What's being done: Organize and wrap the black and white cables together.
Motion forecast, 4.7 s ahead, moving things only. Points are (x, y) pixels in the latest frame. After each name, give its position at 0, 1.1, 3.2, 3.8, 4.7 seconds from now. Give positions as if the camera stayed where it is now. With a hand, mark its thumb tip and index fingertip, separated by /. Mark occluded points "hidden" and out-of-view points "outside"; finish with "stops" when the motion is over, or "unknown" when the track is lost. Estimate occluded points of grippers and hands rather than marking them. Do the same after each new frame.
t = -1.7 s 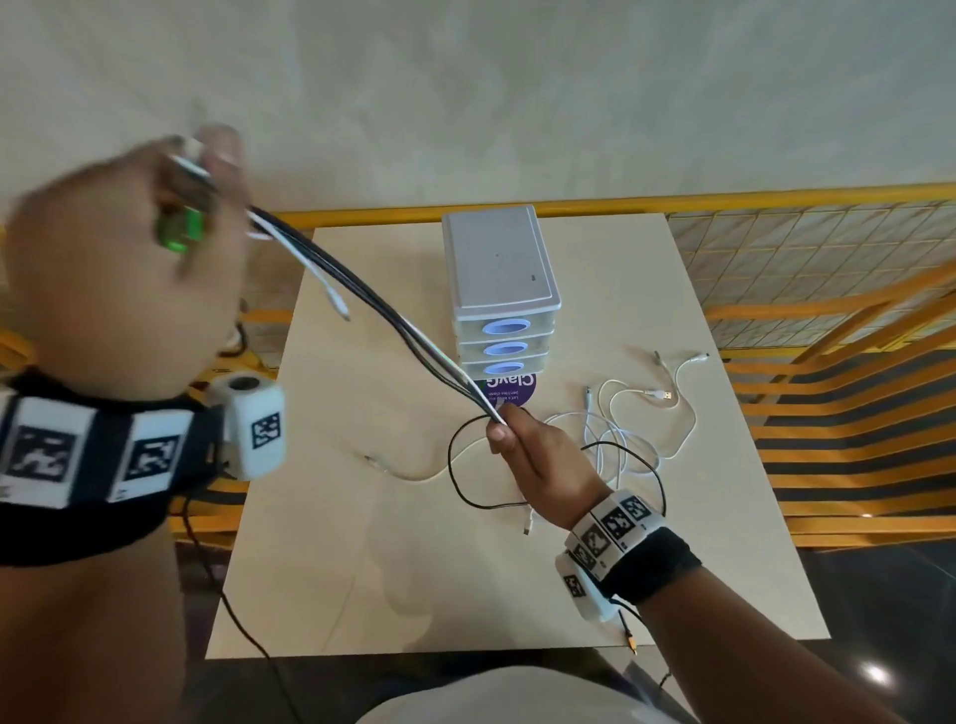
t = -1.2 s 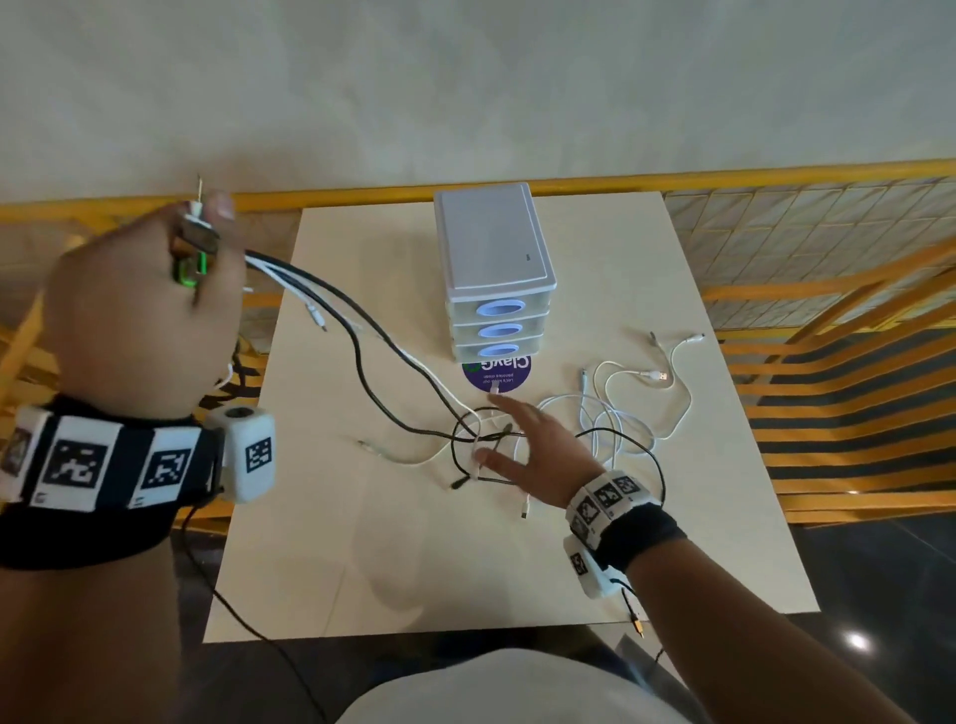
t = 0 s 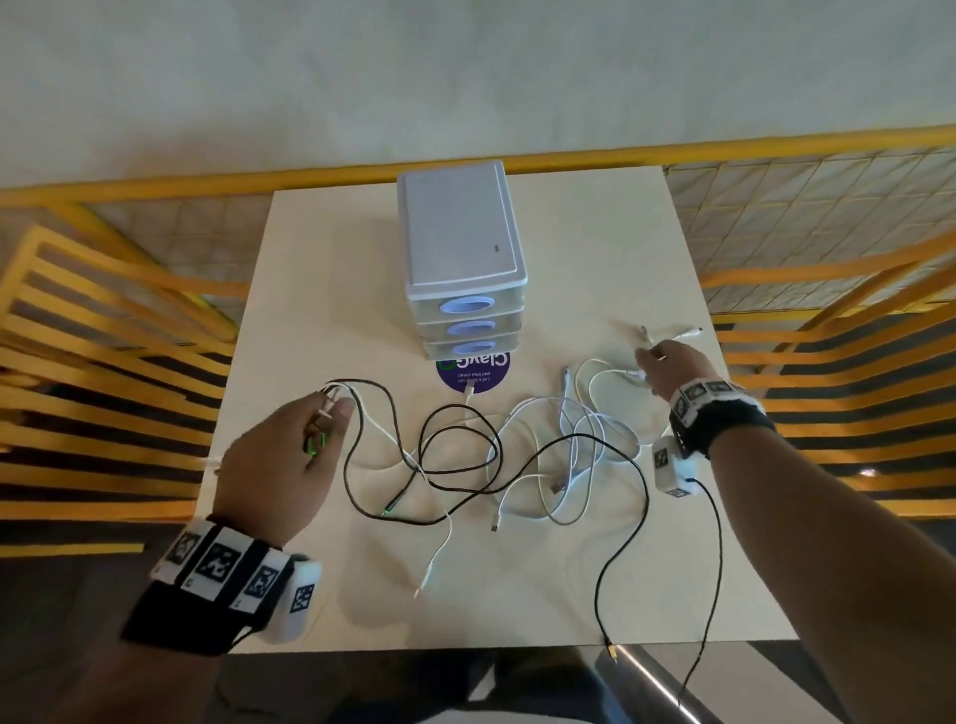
bundle of black and white cables: (418, 466) (405, 454) hidden (238, 465) (373, 450)
bluish-white cable: (575, 418) (537, 295) (325, 322) (442, 358) (415, 339)
left hand: (350, 403)/(335, 432) (372, 380)/(352, 428) unknown
right hand: (641, 349)/(647, 366) (584, 183)/(575, 192) (503, 374)/(511, 393) (500, 363)/(494, 380) (457, 357)/(458, 390)

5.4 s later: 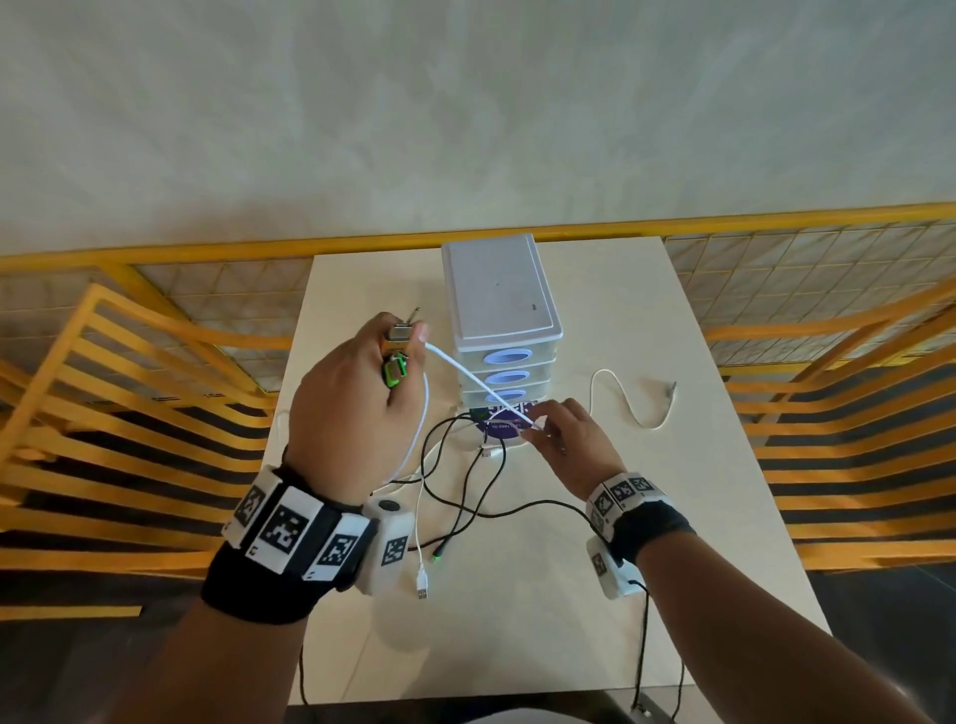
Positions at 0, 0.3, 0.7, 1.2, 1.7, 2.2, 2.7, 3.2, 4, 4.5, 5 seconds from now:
bundle of black and white cables: (441, 470) (436, 474) (452, 469) (424, 468) (466, 461) (488, 459) (505, 469) (484, 505) (404, 471) (442, 488) (459, 499)
bluish-white cable: (471, 376) (428, 329) (478, 374) (386, 478) (487, 499) (532, 491) (529, 516) hidden hidden hidden hidden
white USB cable: (612, 381) (612, 381) (612, 381) (612, 381) (612, 381) (610, 388) (588, 331) (512, 486) (412, 389) (505, 436) (480, 413)
left hand: (418, 328)/(404, 361) (336, 285)/(338, 306) (443, 330)/(424, 377) (242, 218)/(280, 278) (358, 295)/(372, 346) (426, 341)/(423, 384) (511, 368)/(523, 393) (504, 357)/(513, 391) (164, 191)/(228, 239) (416, 276)/(426, 326) (461, 324)/(460, 335)
right hand: (526, 433)/(528, 421) (541, 457)/(552, 444) (516, 442)/(521, 392) (480, 498)/(479, 470) (677, 381)/(686, 408) (661, 400)/(672, 417) (604, 372)/(610, 357) (514, 421)/(512, 438) (569, 439)/(573, 477) (572, 418)/(579, 460) (559, 407)/(561, 449)

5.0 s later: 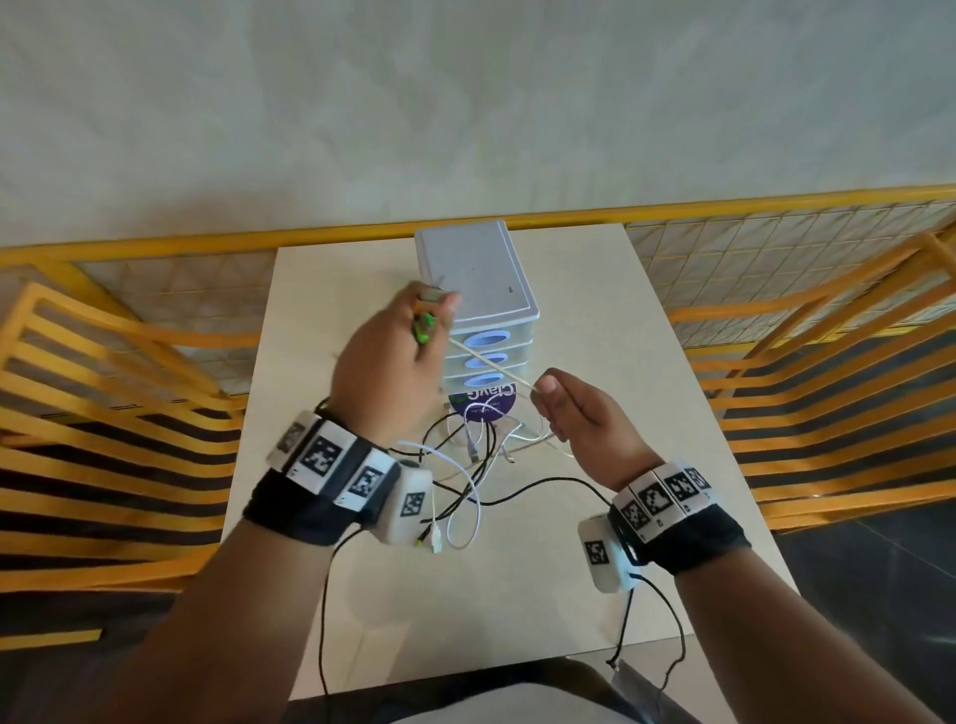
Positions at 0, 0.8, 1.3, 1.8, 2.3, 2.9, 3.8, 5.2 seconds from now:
bundle of black and white cables: (456, 470) (410, 454) (407, 453) (360, 455) (349, 452) (400, 453) (392, 452) (472, 464)
white USB cable: (493, 364) (426, 331) (391, 420) (356, 465) (340, 456) (370, 444) (362, 444) hidden
thin white USB cable: hidden (581, 412) (581, 412) (581, 412) (581, 412) (581, 412) (581, 412) (630, 293)
left hand: (450, 298)/(448, 311) (151, 147)/(209, 213) (237, 220)/(276, 279) (268, 297)/(286, 354) (206, 296)/(236, 346) (209, 281)/(252, 328) (207, 283)/(237, 328) (421, 341)/(439, 361)
right hand: (545, 378)/(550, 417) (584, 435)/(581, 464) (510, 517)/(494, 525) (467, 447)/(490, 447) (575, 325)/(556, 340) (606, 427)/(605, 446) (547, 534)/(550, 514) (655, 281)/(642, 336)

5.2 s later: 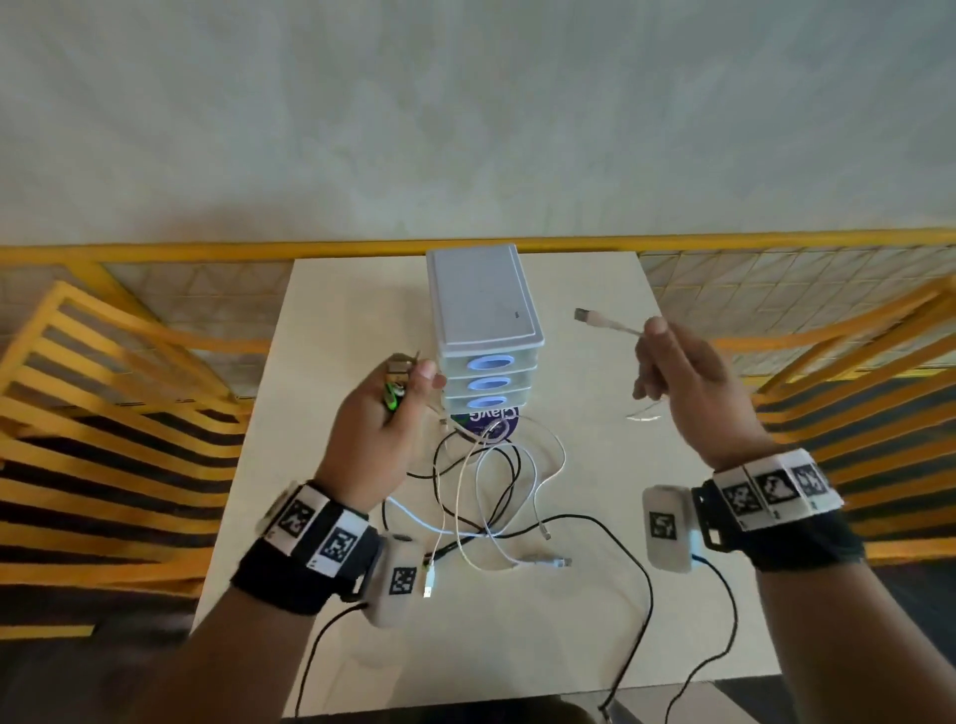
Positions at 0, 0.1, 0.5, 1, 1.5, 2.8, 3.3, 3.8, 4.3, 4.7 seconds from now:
bundle of black and white cables: (463, 493) (470, 489) (464, 499) (449, 506) (427, 471) (273, 469) (324, 457) (378, 463) (423, 479) (454, 475)
thin white USB cable: (630, 331) (584, 338) (503, 389) (458, 421) (430, 444) hidden hidden hidden hidden hidden
white charging cable: (556, 448) (556, 448) (556, 448) (556, 448) (556, 448) (556, 448) (545, 436) (458, 407) (563, 276) (539, 415)
left hand: (419, 366)/(437, 386) (441, 364)/(450, 388) (432, 346)/(443, 392) (443, 352)/(453, 382) (350, 297)/(377, 339) (136, 328)/(181, 376) (304, 350)/(305, 394) (348, 351)/(340, 393) (390, 348)/(378, 399) (436, 323)/(433, 377)
right hand: (657, 320)/(642, 373) (608, 348)/(577, 373) (518, 402)/(501, 421) (465, 407)/(455, 431) (462, 470)/(468, 508) (442, 418)/(452, 431) (433, 421)/(448, 432) (456, 356)/(452, 355) (680, 126)/(660, 130) (523, 331)/(526, 330)

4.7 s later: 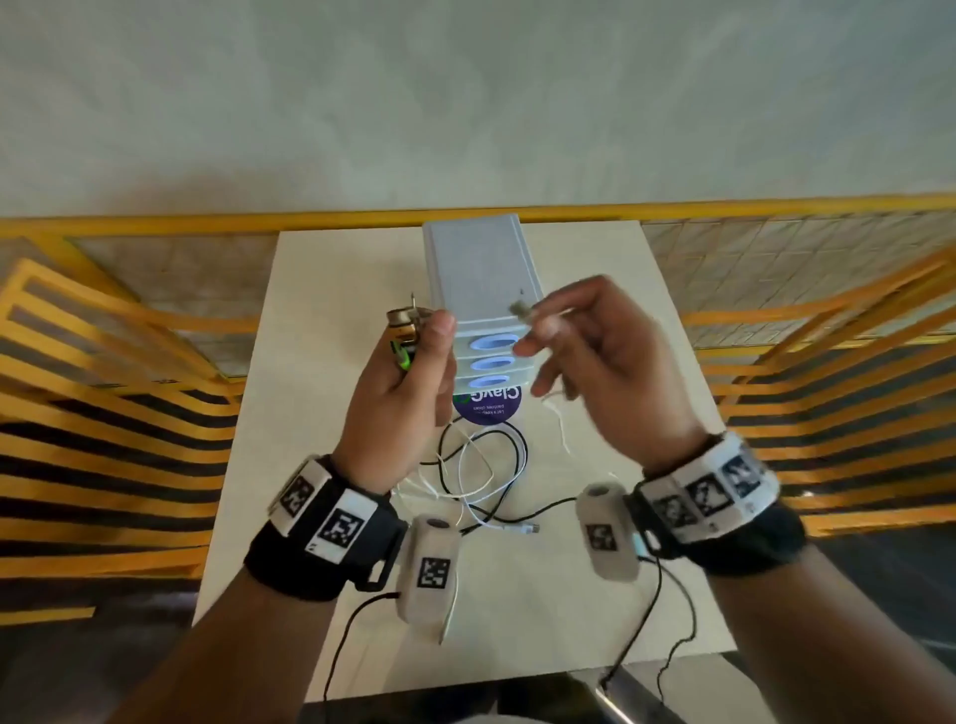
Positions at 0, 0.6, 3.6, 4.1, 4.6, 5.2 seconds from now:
bundle of black and white cables: (471, 475) (482, 482) (427, 378) (438, 365) hidden hidden
white charging cable: (553, 403) (490, 449) hidden hidden hidden hidden
left hand: (447, 309)/(443, 368) (485, 334)/(486, 359) (149, 26)/(203, 114) outside/(213, 30) unknown
right hand: (542, 316)/(546, 315) (492, 361)/(495, 373) (552, 382)/(565, 395) (516, 452)/(532, 469) unknown

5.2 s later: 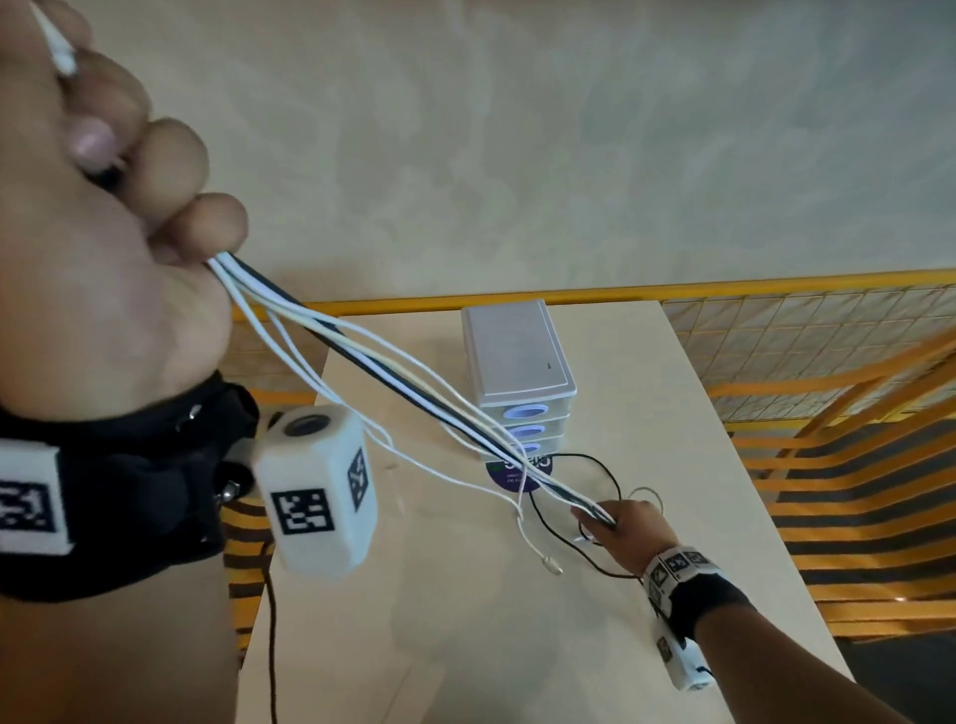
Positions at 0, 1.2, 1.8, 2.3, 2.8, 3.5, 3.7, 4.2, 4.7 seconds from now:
bundle of black and white cables: hidden hidden (501, 433) (492, 480) (486, 453) (498, 518) (518, 536) (515, 531) (512, 525)

